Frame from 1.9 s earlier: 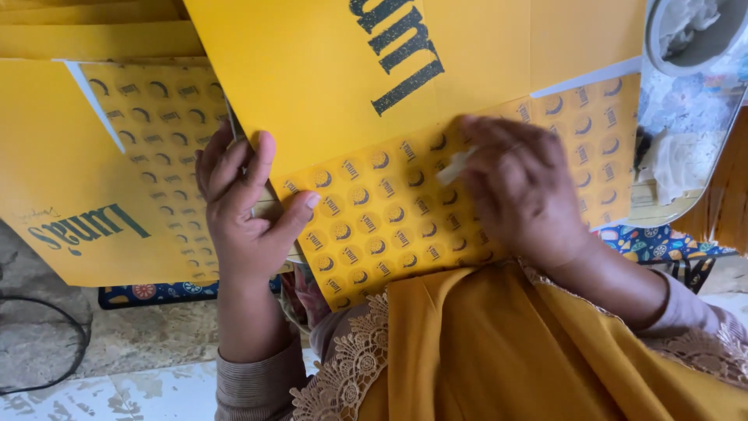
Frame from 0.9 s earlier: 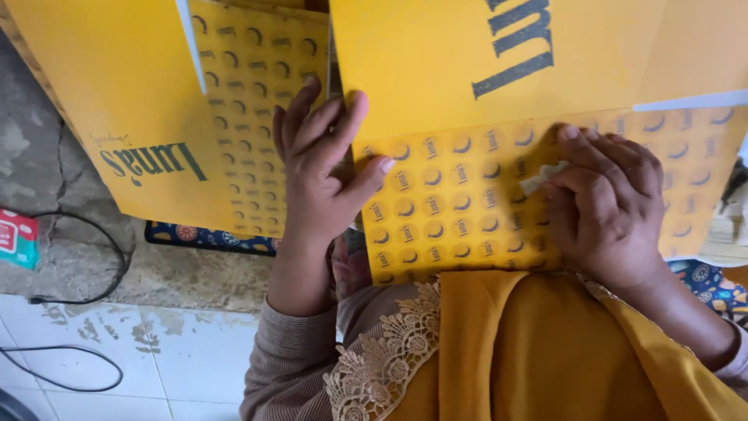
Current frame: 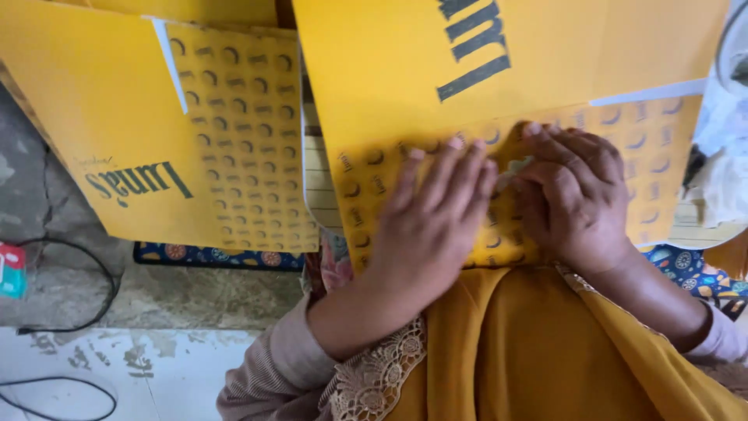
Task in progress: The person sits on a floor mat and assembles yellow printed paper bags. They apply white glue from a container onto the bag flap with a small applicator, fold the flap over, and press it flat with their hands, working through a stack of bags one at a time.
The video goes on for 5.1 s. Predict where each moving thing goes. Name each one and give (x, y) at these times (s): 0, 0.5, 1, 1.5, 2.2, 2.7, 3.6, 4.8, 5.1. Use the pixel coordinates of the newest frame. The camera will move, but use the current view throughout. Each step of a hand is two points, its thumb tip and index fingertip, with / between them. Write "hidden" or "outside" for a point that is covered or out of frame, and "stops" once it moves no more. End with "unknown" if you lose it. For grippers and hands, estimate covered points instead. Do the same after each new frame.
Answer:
yellow printed paper bag: (497, 94) (489, 96) (484, 89) (509, 79) (493, 90) (484, 90) (480, 99) (479, 93) (474, 89)
small white tissue wad: (512, 174) (522, 166) (515, 122) (377, 150) (373, 157) (408, 146) (565, 112) (407, 140) (330, 165)
left hand: (471, 202)/(479, 154) (501, 207)/(494, 173) (509, 199)/(501, 147) (498, 204)/(500, 164) (496, 204)/(505, 155) (497, 208)/(502, 156) (507, 220)/(505, 159) (497, 212)/(502, 155) (496, 215)/(499, 159)
right hand: (524, 169)/(531, 171) (520, 170)/(531, 172) (535, 118)/(527, 115) (393, 140)/(379, 143) (384, 135)/(381, 146) (415, 125)/(418, 132) (583, 104)/(591, 102) (418, 123)/(418, 125) (336, 142)/(347, 146)

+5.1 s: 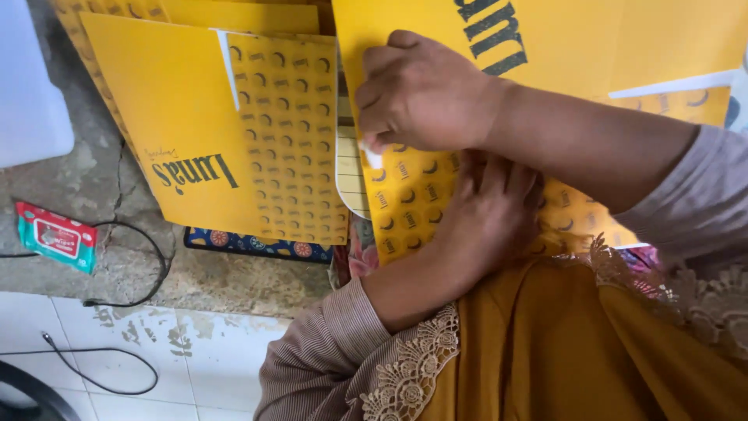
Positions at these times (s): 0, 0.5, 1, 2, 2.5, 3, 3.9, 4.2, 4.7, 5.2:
yellow printed paper bag: (517, 82) (516, 72) (504, 86) (518, 89) (548, 91) (503, 94) (544, 108) (542, 106) (571, 107) (564, 107)
small white tissue wad: (372, 153) (417, 152) (460, 70) (521, 99) (602, 177) (561, 185) (568, 175) (574, 173) (573, 168) (585, 173)
left hand: (534, 208)/(540, 151) (533, 209)/(539, 153) (533, 203)/(532, 142) (539, 209)/(541, 156) (426, 121)/(396, 86) (384, 142)/(339, 105) (410, 234)/(399, 200) (410, 239)/(398, 197) (438, 263)/(441, 216) (382, 248)/(394, 203)
right hand: (378, 132)/(390, 136) (419, 131)/(428, 136) (474, 71)/(487, 54) (544, 107)/(540, 96) (621, 178)/(627, 174) (579, 191)/(591, 184) (570, 184)/(590, 181) (572, 180)/(595, 178) (572, 172)/(594, 172) (583, 176)/(604, 179)

